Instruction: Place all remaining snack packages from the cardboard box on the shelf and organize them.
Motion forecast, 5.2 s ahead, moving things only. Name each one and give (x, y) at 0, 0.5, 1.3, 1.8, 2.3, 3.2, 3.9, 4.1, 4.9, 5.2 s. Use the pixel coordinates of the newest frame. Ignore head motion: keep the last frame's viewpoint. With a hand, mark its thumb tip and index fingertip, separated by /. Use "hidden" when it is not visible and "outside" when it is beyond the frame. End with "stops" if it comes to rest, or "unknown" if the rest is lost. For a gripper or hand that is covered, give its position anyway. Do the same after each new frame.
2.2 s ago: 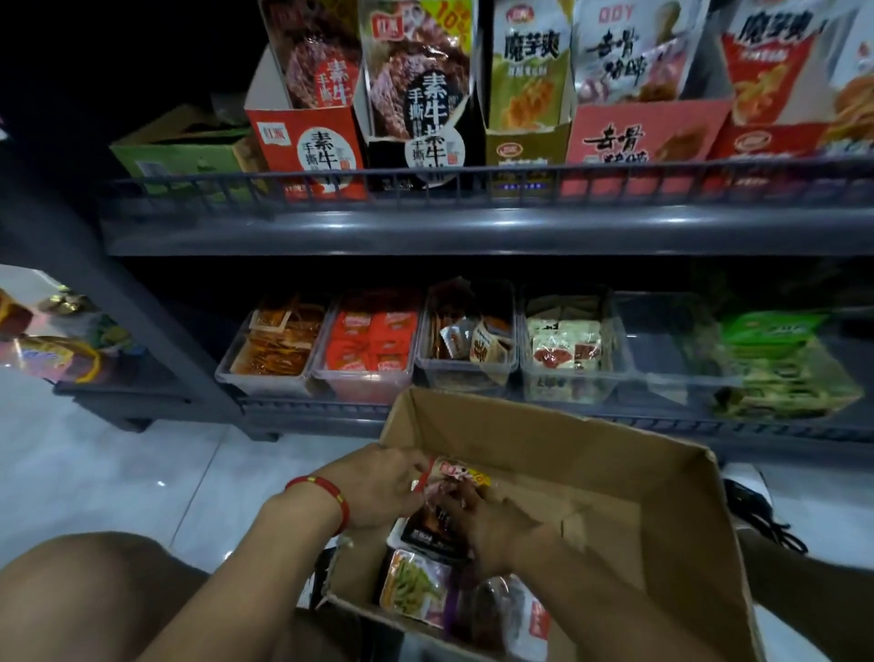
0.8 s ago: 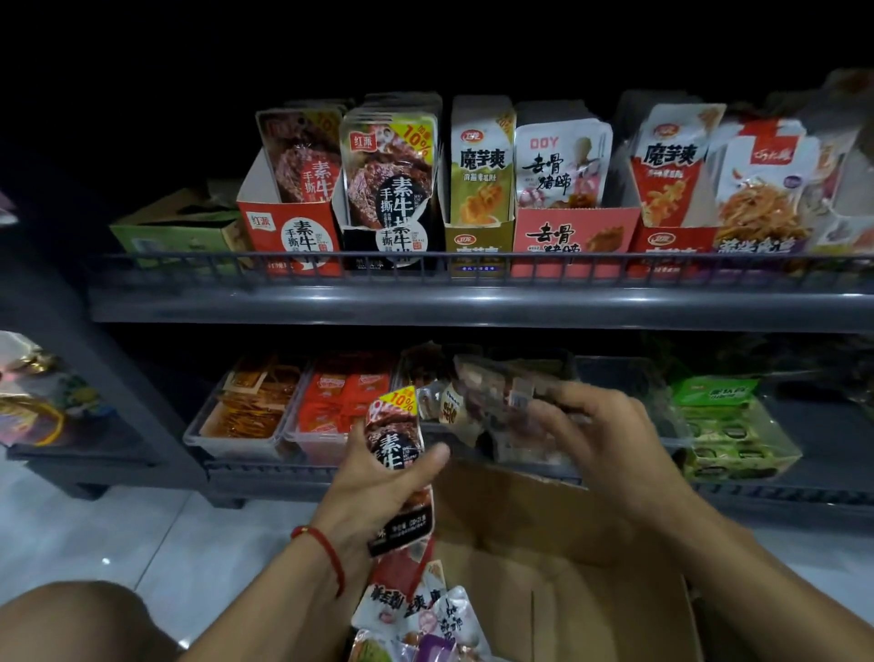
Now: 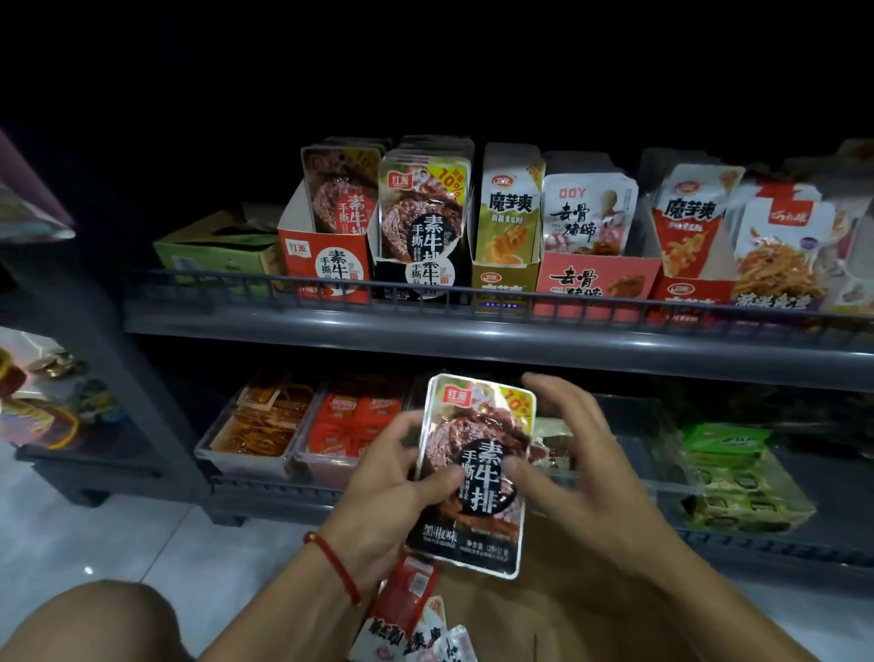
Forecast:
black vegetarian steak packet: (472, 474) (449, 391) (406, 144) (408, 210) (404, 210) (413, 219) stops
white and purple squid snack packet: hidden hidden hidden hidden hidden outside (525, 660) (536, 616) (524, 528) (638, 516)
white and pink pork trotter packet: (448, 647) hidden hidden hidden hidden (427, 619) (445, 650) (459, 628) (489, 487) (571, 470)
left hand: (464, 482)/(452, 428) (430, 451)/(419, 381) (330, 379)/(248, 299) (339, 384)/(277, 309) (347, 391)/(296, 317) (396, 635)/(412, 618) (457, 660)/(466, 579) (456, 620)/(460, 606) (520, 570)/(508, 500) (579, 544)/(565, 474)
right hand: (503, 456)/(521, 376) (445, 368)/(468, 326) (416, 136)/(414, 101) (418, 222)/(407, 140) (424, 229)/(408, 144) outside/(431, 620) (512, 635)/(497, 618) (532, 595)/(517, 575) (557, 529)/(557, 459) (642, 510)/(664, 473)

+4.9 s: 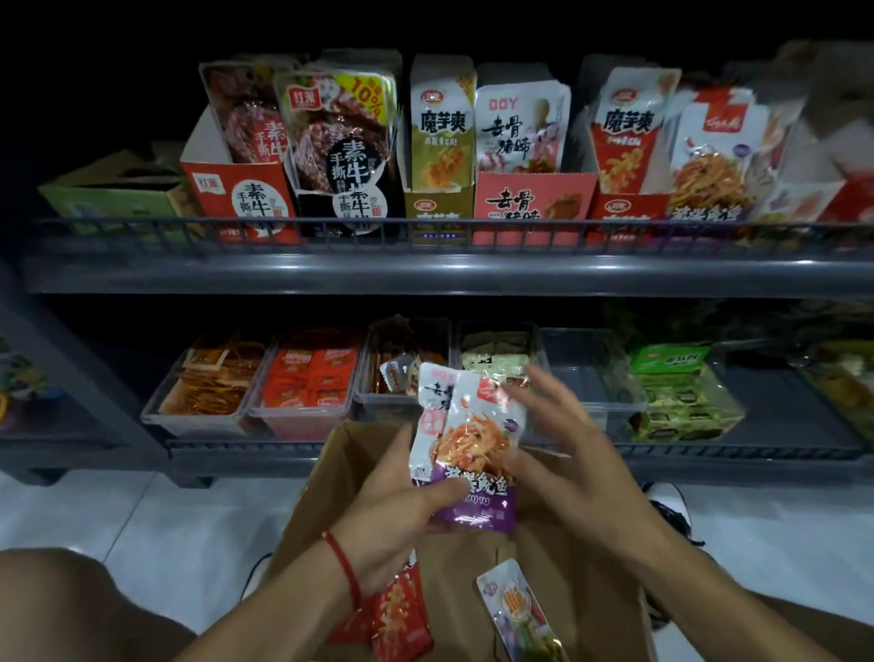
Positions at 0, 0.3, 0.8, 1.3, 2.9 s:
white and purple squid snack packet: (474, 452) (564, 427) (815, 84) (722, 153) (721, 157)
white and pink pork trotter packet: (436, 416) (497, 389) (584, 224) (578, 224) (527, 121)
left hand: (470, 491)/(459, 429) (521, 458)/(507, 396) (602, 270)/(594, 207) (593, 266)/(592, 207) (514, 149)/(469, 67)
right hand: (502, 448)/(502, 384) (580, 422)/(600, 386) outside (763, 121)/(765, 100) (536, 123)/(578, 56)

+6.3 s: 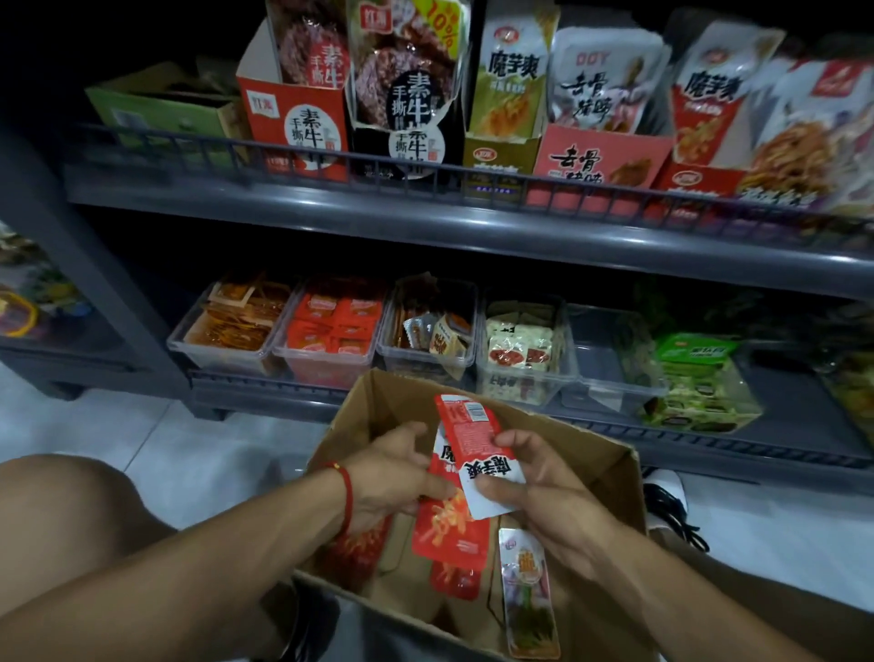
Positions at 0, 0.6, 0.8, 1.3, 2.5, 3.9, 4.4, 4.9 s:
red konjac snack packet: (478, 455) (503, 468) (495, 435) (556, 355) (717, 105) (712, 100) stops
red konjac snack packet: (448, 505) (462, 452) hidden hidden hidden hidden hidden hidden
red konjac snack packet: (457, 573) (457, 573) (457, 573) (457, 573) (457, 573) (457, 573) (479, 489) (472, 484)
red konjac snack packet: (358, 549) (358, 549) (358, 549) (358, 549) hidden hidden hidden (425, 545)
white and green vegetable snack packet: (527, 592) (527, 592) (527, 592) (527, 592) hidden hidden (466, 521) (464, 515)
left hand: (456, 496)/(445, 445) (488, 469)/(495, 436) (493, 459)/(497, 398) (527, 367)/(530, 347) (492, 272)/(511, 230) unknown
right hand: (476, 489)/(492, 447) (521, 444)/(511, 429) (561, 423)/(554, 362) (578, 346)/(607, 309) (746, 83)/outside unknown

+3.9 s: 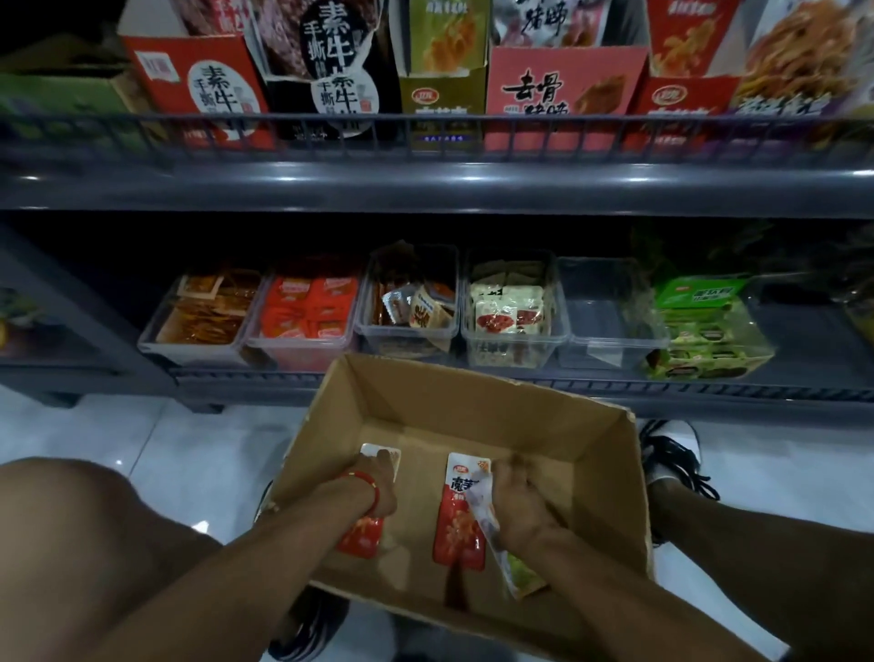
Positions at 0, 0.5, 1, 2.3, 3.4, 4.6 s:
red konjac snack packet: (462, 510) (440, 485) (427, 484) outside outside outside
white and green vegetable snack packet: hidden (462, 496) (457, 492) outside outside outside

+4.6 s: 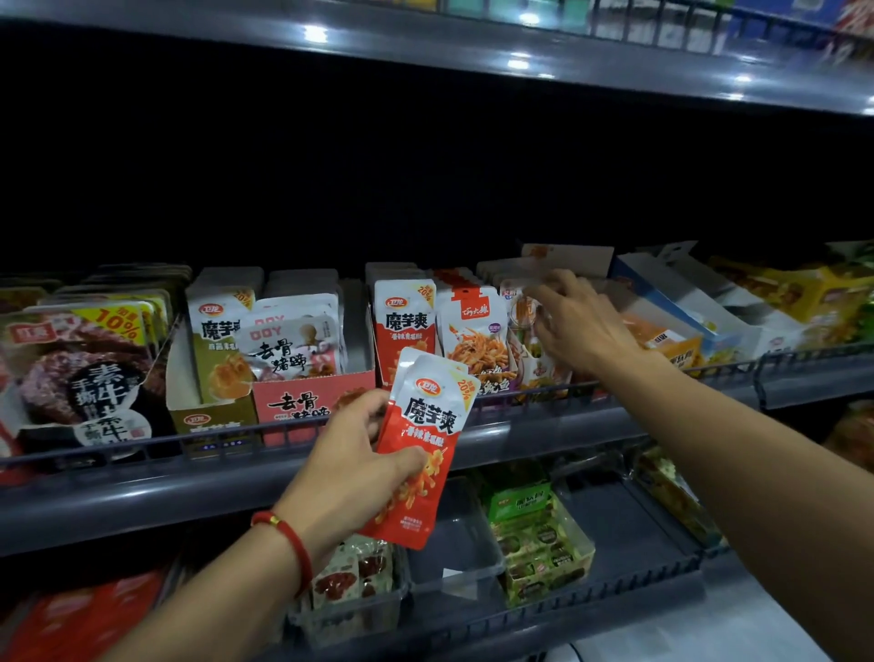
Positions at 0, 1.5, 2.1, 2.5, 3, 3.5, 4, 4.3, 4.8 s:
red konjac snack packet: (418, 448) (416, 288) (411, 307) (411, 320) (401, 333) (404, 356) stops
white and green vegetable snack packet: (533, 334) (497, 331) (497, 331) (497, 331) (514, 325) (526, 320) (521, 321) stops
left hand: (434, 455)/(420, 405) (345, 412)/(333, 346) (340, 410)/(351, 358) (365, 412)/(387, 357) (380, 401)/(401, 339) (444, 292)/(454, 259) (476, 279)/(505, 252) (479, 282)/(510, 260) (494, 252)/(505, 242)
right hand: (533, 320)/(529, 287) (431, 265)/(434, 243) (415, 279)/(400, 218) (413, 288)/(386, 244) (415, 291)/(406, 256) (540, 315)/(549, 290) (524, 352)/(538, 301) (519, 350)/(534, 296) (519, 344)/(543, 287)

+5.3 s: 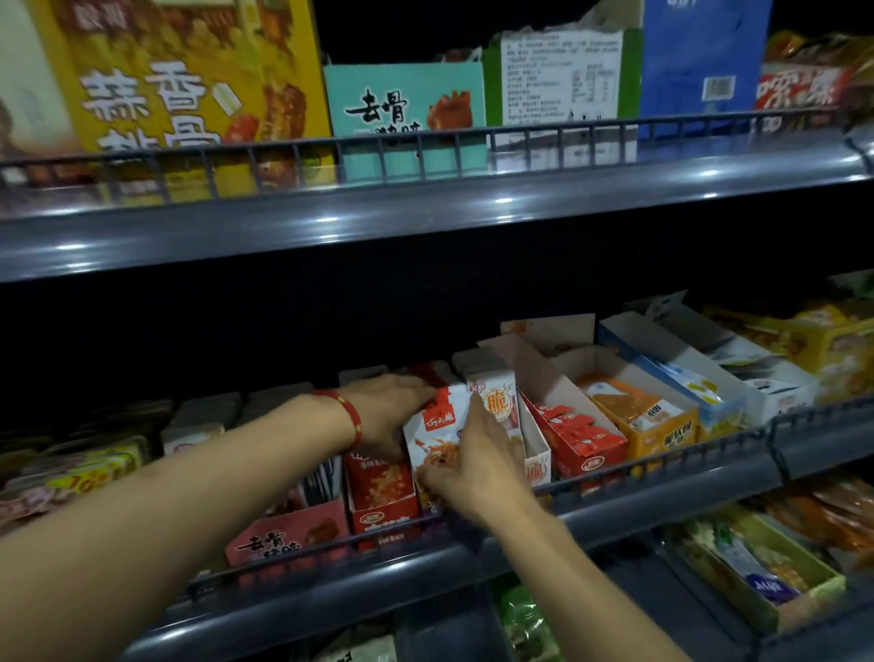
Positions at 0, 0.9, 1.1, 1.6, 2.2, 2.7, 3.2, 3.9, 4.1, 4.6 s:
white and purple squid snack packet: (440, 437) (439, 418) (435, 418) (434, 428) (442, 449) (446, 447) (441, 445) (434, 463) (437, 476) (437, 476)
red konjac snack packet: (378, 471) (378, 471) (378, 471) (378, 471) (378, 471) (378, 471) (378, 471) (374, 451) stops
left hand: (407, 427)/(416, 400) (372, 430)/(412, 396) (372, 439)/(410, 406) (397, 480)/(420, 390) (405, 454)/(424, 400) (416, 464)/(429, 391) (406, 457)/(420, 388) (356, 446)/(354, 400) (359, 447)/(345, 410) (358, 445)/(341, 424)
right hand: (415, 467)/(465, 393) (398, 416)/(487, 381) (396, 414)/(481, 378) (401, 421)/(469, 376) (434, 462)/(453, 388) (429, 473)/(463, 390) (417, 459)/(464, 370) (380, 429)/(387, 380) (377, 429)/(396, 380) (371, 425)/(395, 379)

